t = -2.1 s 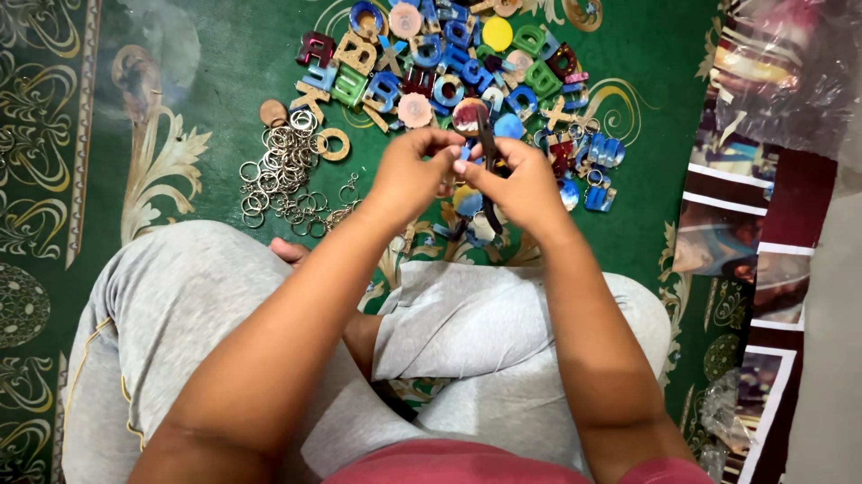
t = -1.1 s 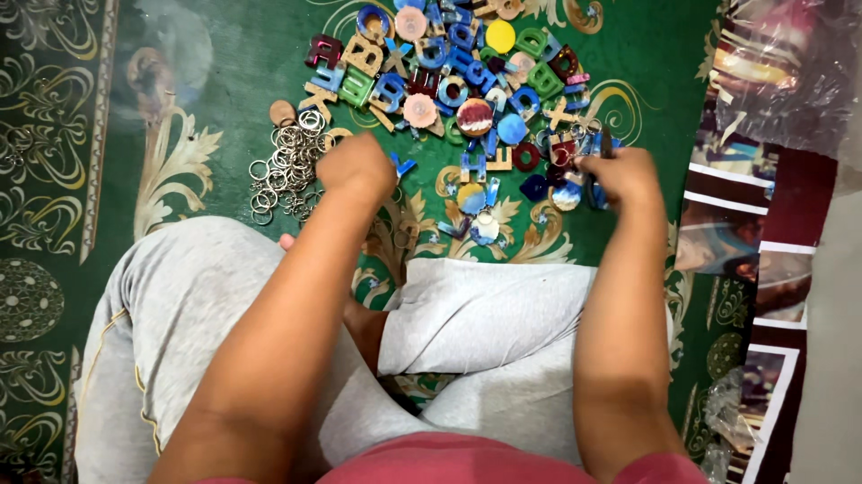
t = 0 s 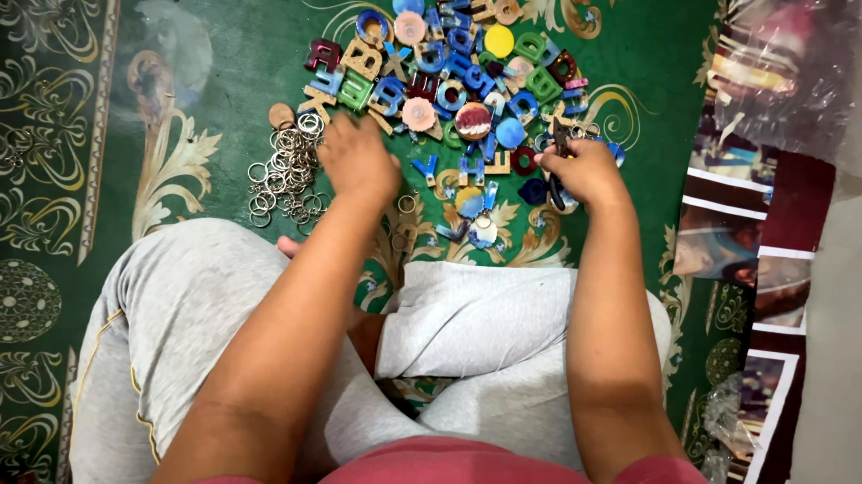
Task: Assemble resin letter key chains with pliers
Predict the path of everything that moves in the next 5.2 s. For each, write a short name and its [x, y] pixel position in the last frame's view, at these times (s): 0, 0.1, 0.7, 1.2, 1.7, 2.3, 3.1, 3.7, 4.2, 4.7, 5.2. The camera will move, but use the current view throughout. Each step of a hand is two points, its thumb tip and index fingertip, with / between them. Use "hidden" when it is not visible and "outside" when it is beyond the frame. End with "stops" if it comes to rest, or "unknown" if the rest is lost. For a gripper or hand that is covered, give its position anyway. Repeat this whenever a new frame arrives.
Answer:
black pliers: [559, 156] [559, 155] [557, 155] [556, 156] [554, 156] [545, 152] [452, 158] [521, 103] [544, 113] [512, 115] [597, 143]
pink scalloped resin disc: [419, 114] [419, 114] [419, 114] [419, 114] [419, 114] [447, 151] [440, 166] [473, 110] [487, 131] [462, 123] [422, 144]
pile of metal key rings: [287, 175] [287, 175] [284, 179] [300, 180] [313, 181] [299, 175] stops
left hand: [390, 160]/[369, 133] [388, 163]/[356, 121] [389, 160]/[331, 122] [432, 185]/[387, 141] [470, 238]/[443, 200] [455, 201]/[451, 165] [427, 167]/[428, 128] [465, 125]/[474, 93] [487, 139]/[483, 128] [447, 114]/[459, 114] [414, 161]/[416, 142]
right hand: [539, 161]/[545, 157] [538, 162]/[544, 157] [538, 163]/[544, 158] [537, 162]/[542, 157] [536, 162]/[541, 156] [529, 161]/[531, 154] [445, 180]/[455, 152] [482, 124]/[507, 100] [489, 142]/[524, 114] [480, 130]/[502, 121] [608, 113]/[605, 106]

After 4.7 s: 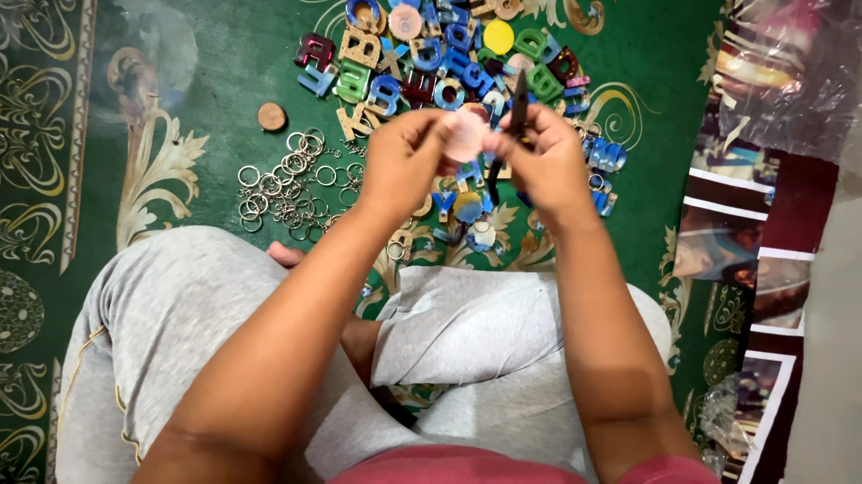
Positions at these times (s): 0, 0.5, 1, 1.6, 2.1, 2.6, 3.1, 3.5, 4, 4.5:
black pliers: [516, 121] [602, 147] [588, 142] [575, 137] [572, 138] [555, 141] [492, 140] [484, 138] [525, 133] [446, 165]
pink scalloped resin disc: [465, 136] [421, 152] [414, 148] [435, 179] stops
maroon and white round resin pendant: [473, 113] [473, 113] [473, 113] [473, 113] [473, 113] [473, 113] [469, 130] [461, 131] [489, 107] [337, 73]
left hand: [448, 119]/[460, 119] [412, 164]/[414, 144] [401, 155]/[396, 122] [401, 201]/[395, 194] [360, 171]/[362, 147] [416, 190]/[434, 155] [422, 183]/[428, 171] [427, 165]/[416, 158] [464, 126]/[467, 112] [311, 80]/[327, 72]
right hand: [482, 137]/[505, 127] [614, 116]/[611, 109] [589, 116]/[584, 106] [570, 115]/[567, 111] [567, 116]/[567, 113] [551, 119]/[541, 119] [460, 150]/[489, 123] [457, 156]/[480, 111] [472, 132]/[514, 91] [437, 176]/[428, 176]

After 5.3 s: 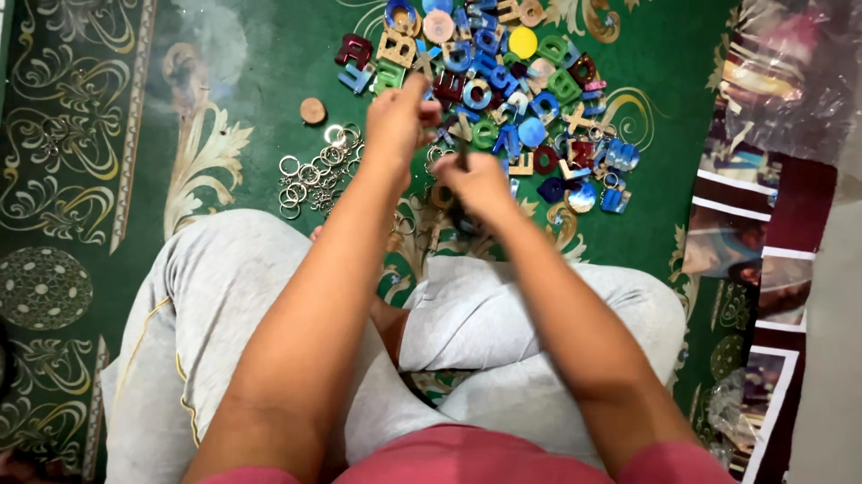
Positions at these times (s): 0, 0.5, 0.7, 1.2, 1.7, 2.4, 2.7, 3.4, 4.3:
black pliers: [461, 168] [542, 158] [544, 159] [544, 164] [523, 160] [495, 155] [562, 164] [526, 153] [541, 147]
maroon and white round resin pendant: [420, 118] [451, 151] [451, 153] [449, 153] hidden hidden hidden hidden [457, 129]
metal key ring with chain: [438, 156] [497, 140] [503, 136] [508, 130] [507, 137] [505, 148] [504, 153] [480, 141] [499, 133]
left hand: [425, 80]/[430, 98] [482, 122]/[477, 122] [476, 133]/[491, 127] [471, 133]/[499, 131] [424, 134]/[412, 150] [464, 116]/[465, 148] [492, 153]/[505, 156] [480, 138]/[478, 150] [496, 132]/[498, 129]
right hand: [437, 168]/[430, 171] [511, 130]/[524, 148] [511, 128]/[531, 146] [519, 117]/[546, 138] [432, 205]/[432, 200] [467, 159]/[466, 161] [529, 137]/[538, 153] [483, 152]/[486, 134] [507, 131]/[511, 132]

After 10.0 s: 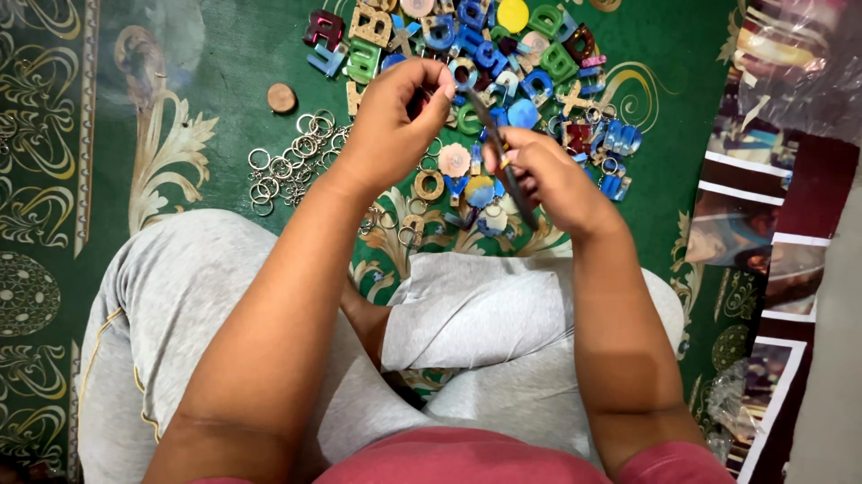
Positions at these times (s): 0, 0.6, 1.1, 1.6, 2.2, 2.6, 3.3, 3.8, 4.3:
maroon and white round resin pendant: [420, 102] [420, 104] [421, 107] hidden hidden hidden [439, 135] [433, 105] [443, 116]
metal key ring with chain: [453, 86] [455, 92] [456, 99] [453, 101] [452, 116] [455, 112] [449, 116] [451, 131] [459, 133]
left hand: [449, 89]/[452, 99] [450, 92]/[453, 104] [453, 98]/[454, 110] [449, 98]/[443, 120] [447, 118]/[433, 133] [453, 111]/[436, 133] [442, 116]/[444, 144] [419, 88]/[435, 70] [433, 101]/[451, 75]
right hand: [510, 160]/[494, 174] [475, 173]/[486, 176] [482, 174]/[488, 179] [479, 172]/[482, 181] [489, 179]/[486, 183] [492, 177]/[483, 178] [481, 168]/[490, 163] [490, 186]/[476, 183] [491, 188]/[477, 184]

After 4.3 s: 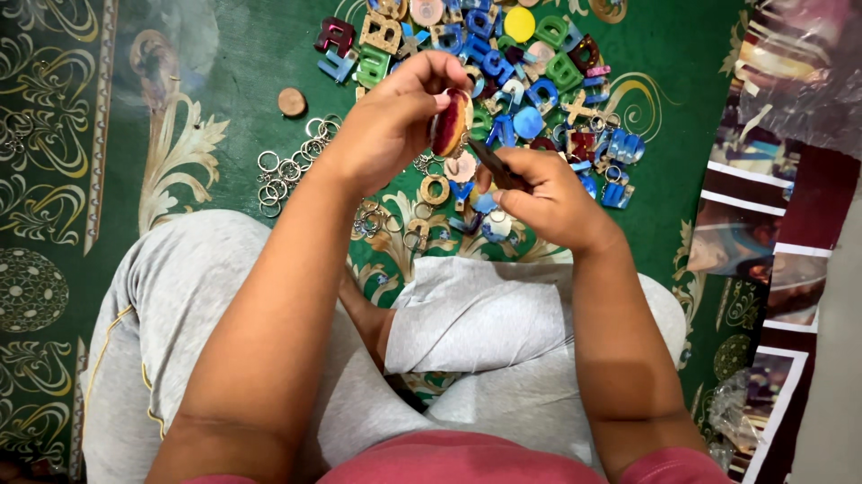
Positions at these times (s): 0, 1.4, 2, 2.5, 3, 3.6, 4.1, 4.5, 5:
black pliers: [498, 167] [499, 155] [499, 142] [501, 148] [498, 150] [498, 156] [499, 162] [498, 161] [492, 157]
maroon and white round resin pendant: [451, 122] [448, 126] [464, 138] [458, 148] [451, 143] [456, 154] [454, 156] [460, 153] [455, 144]
metal key ring with chain: [466, 140] [470, 128] [467, 112] [468, 117] [465, 115] [476, 115] [476, 122] [476, 112] [470, 104]
left hand: [442, 108]/[460, 83] [442, 106]/[463, 95] [463, 113]/[463, 106] [467, 113]/[466, 124] [464, 104]/[459, 125] [477, 114]/[465, 138] [479, 116]/[468, 141] [475, 114]/[467, 134] [470, 102]/[462, 132]
right hand: [496, 194]/[483, 190] [505, 187]/[490, 183] [506, 171]/[495, 159] [505, 176]/[504, 169] [528, 179]/[499, 173] [481, 186]/[519, 181] [489, 181]/[511, 188] [492, 175]/[504, 187] [482, 168]/[500, 184]

